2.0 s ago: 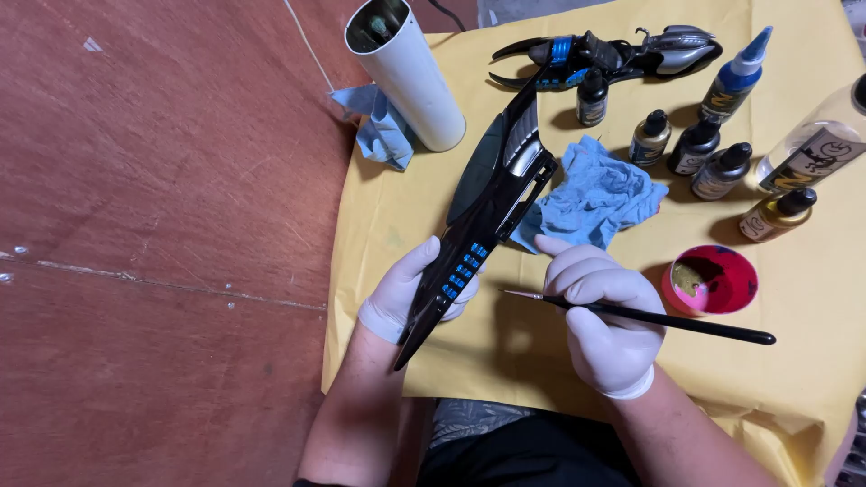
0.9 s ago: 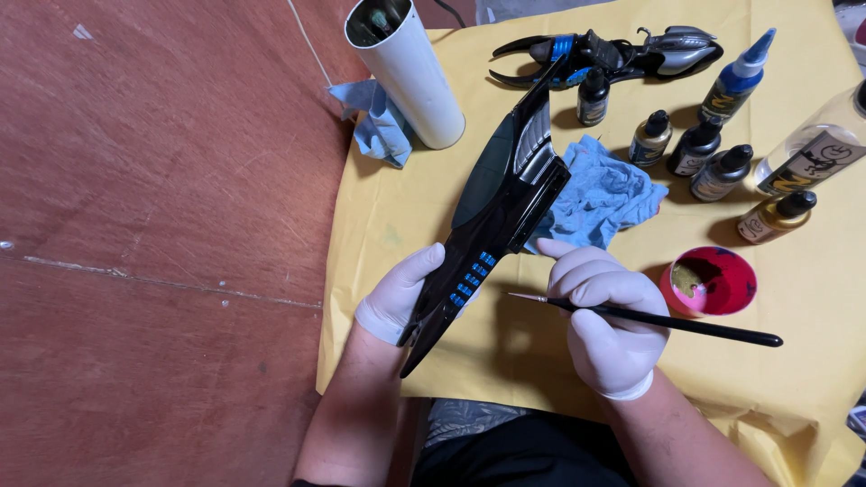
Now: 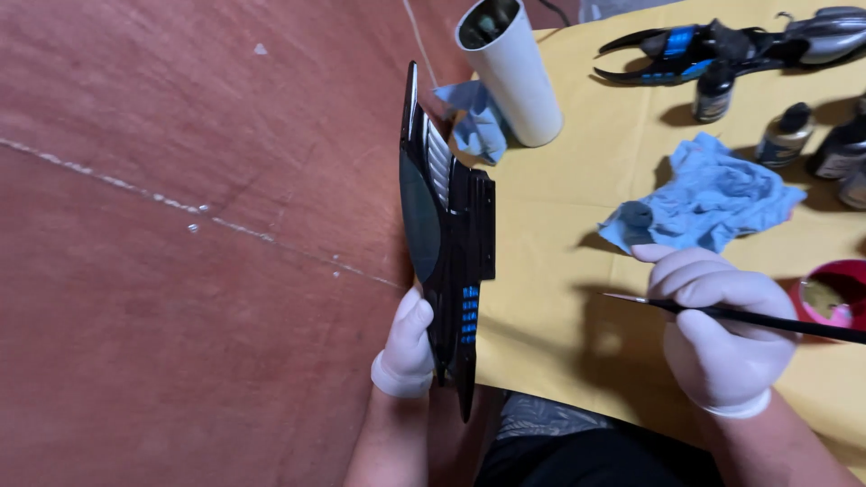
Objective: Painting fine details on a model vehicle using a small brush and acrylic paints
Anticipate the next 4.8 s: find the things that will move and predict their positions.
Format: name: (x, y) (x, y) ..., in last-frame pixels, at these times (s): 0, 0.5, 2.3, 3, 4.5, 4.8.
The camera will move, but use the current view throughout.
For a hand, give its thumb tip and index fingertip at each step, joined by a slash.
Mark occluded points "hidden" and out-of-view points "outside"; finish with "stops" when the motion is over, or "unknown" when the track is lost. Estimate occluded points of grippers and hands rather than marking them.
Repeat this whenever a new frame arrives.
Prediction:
black model vehicle with tinted canopy: (453, 257) (419, 271) (555, 423) (578, 339) (531, 308) (516, 309)
thin black paintbrush: (751, 318) (723, 307) (753, 324) (654, 230) hidden outside
left hand: (433, 295)/(451, 256) (413, 328)/(455, 313) (389, 326)/(474, 300) (537, 395)/(529, 265) (546, 294)/(538, 269) (541, 298)/(531, 275)
right hand: (680, 316)/(691, 306) (651, 291)/(659, 295) (642, 356)/(632, 330) (630, 279)/(602, 250) outside (815, 417)/(845, 359)

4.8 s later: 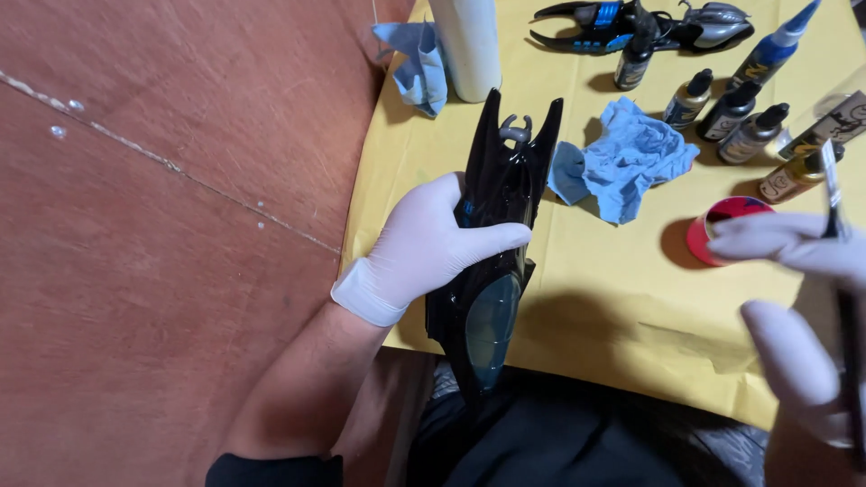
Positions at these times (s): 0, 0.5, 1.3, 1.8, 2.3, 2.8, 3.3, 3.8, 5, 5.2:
black model vehicle with tinted canopy: (492, 246) (494, 247) (526, 239) (534, 244) (521, 248) (519, 247) (516, 245) (510, 251) (513, 277) (516, 277)
thin black paintbrush: (847, 298) (755, 329) (596, 386) (713, 356) outside (823, 228) (795, 226) (785, 300) (676, 327) (680, 326)
left hand: (523, 231)/(504, 214) (529, 230)/(502, 219) (555, 252)/(524, 225) (548, 248)/(542, 212) (502, 218)/(513, 187) (494, 216)/(512, 198) (489, 214)/(504, 207) (479, 227)/(498, 218) (473, 270)/(514, 238) (474, 270)/(517, 240)
right hand: (756, 308)/(791, 252) (691, 331)/(712, 294) (543, 389)/(562, 386) (641, 389)/(663, 358) (848, 278)/outside (781, 218)/(780, 213) (770, 215)/(770, 206) (807, 332)/(799, 299) (614, 306)/(615, 292) (613, 302)/(615, 290)

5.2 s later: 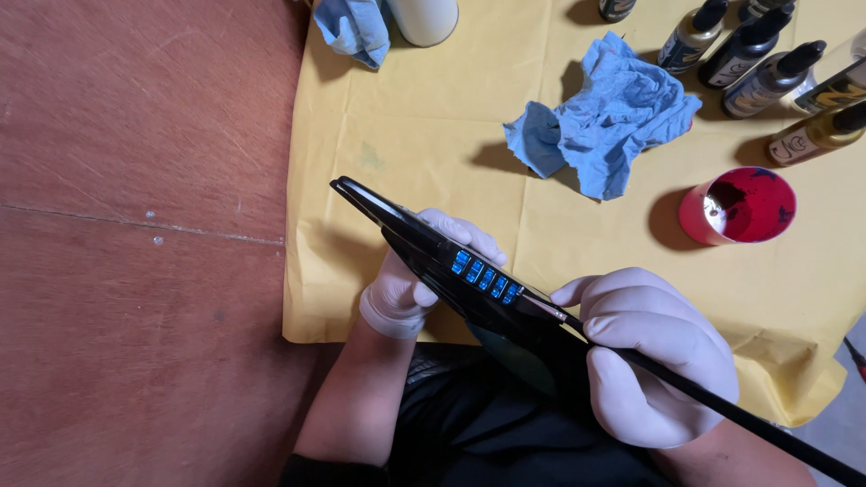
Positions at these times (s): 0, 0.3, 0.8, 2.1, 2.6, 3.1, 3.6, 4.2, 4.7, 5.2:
thin black paintbrush: (683, 384) (685, 383) (685, 382) (668, 373) stops
right hand: (599, 342)/(601, 330) (596, 341)/(596, 328) (583, 333)/(583, 314) (571, 308)/(566, 302) stops

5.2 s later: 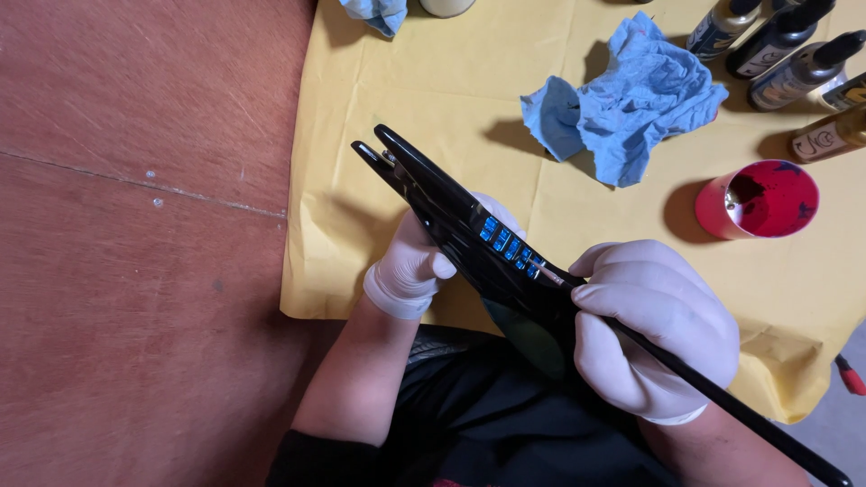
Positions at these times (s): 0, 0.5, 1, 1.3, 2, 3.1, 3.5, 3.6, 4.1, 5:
thin black paintbrush: (686, 371) (687, 371) (686, 372) (688, 371) (688, 371) (702, 357) (732, 295) (724, 300) (699, 326) (694, 330)
right hand: (586, 298)/(583, 292) (587, 302)/(587, 296) (586, 300)/(583, 293) (588, 299)/(587, 296) (589, 299)/(589, 296) (612, 305)/(613, 297) (662, 275)/(657, 274) (646, 273)/(643, 276) (600, 285)/(604, 281) (594, 284)/(597, 281)

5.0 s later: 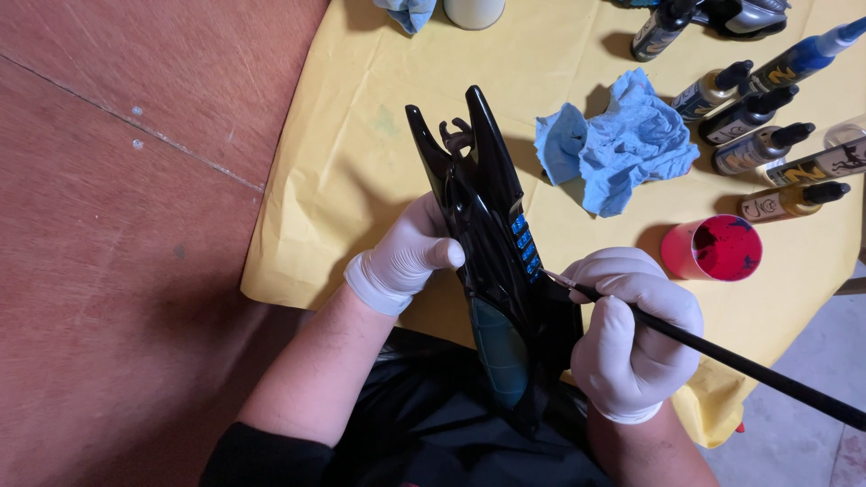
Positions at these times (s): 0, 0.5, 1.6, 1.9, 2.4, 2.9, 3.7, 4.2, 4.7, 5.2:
black model vehicle with tinted canopy: (501, 273) (501, 273) (497, 274) (499, 276) (505, 248) (483, 263) (514, 352) (529, 366) stops
thin black paintbrush: (704, 346) (704, 347) outside (837, 286) (791, 268) (818, 325) (725, 422) (752, 443) stops
left hand: (459, 253)/(486, 230) (459, 253)/(486, 229) (451, 248)/(478, 220) (483, 226)/(510, 204) (493, 187)/(518, 178) (476, 206)/(507, 207) (526, 304)/(544, 292) (534, 312)/(561, 312) stops
right hand: (613, 296)/(615, 294) (614, 296)/(616, 294) (828, 308)/(855, 303) (786, 259)/(791, 254) (751, 249)/(756, 243) (803, 340)/(808, 315) (673, 410)/(683, 400) (686, 426)/(683, 421) (683, 433)/(671, 424) (683, 433)/(666, 421)

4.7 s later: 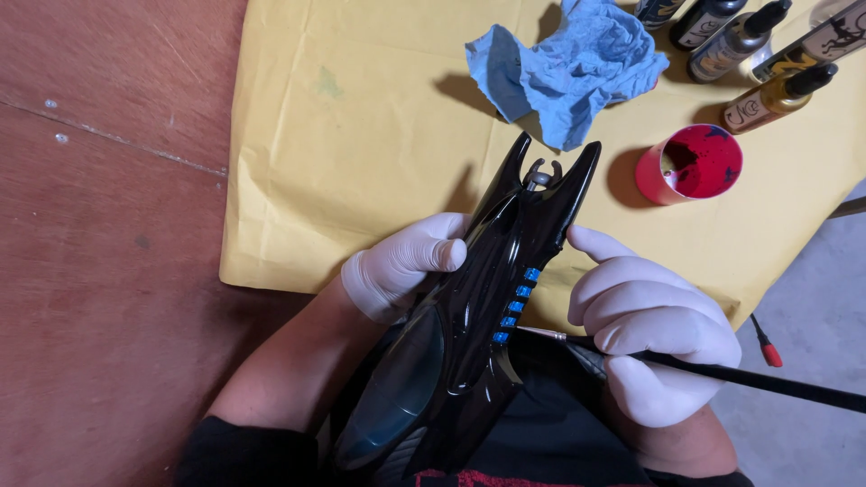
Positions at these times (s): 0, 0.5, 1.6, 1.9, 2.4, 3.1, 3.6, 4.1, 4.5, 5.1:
thin black paintbrush: (683, 365) (682, 364) (684, 361) (683, 358) (687, 358) (692, 345) stops
right hand: (609, 355)/(606, 348) (608, 355)/(601, 347) (605, 349)/(602, 343) (608, 348)/(605, 343) (612, 349)/(608, 341) (627, 340)/(628, 334) (616, 340)/(617, 337) stops

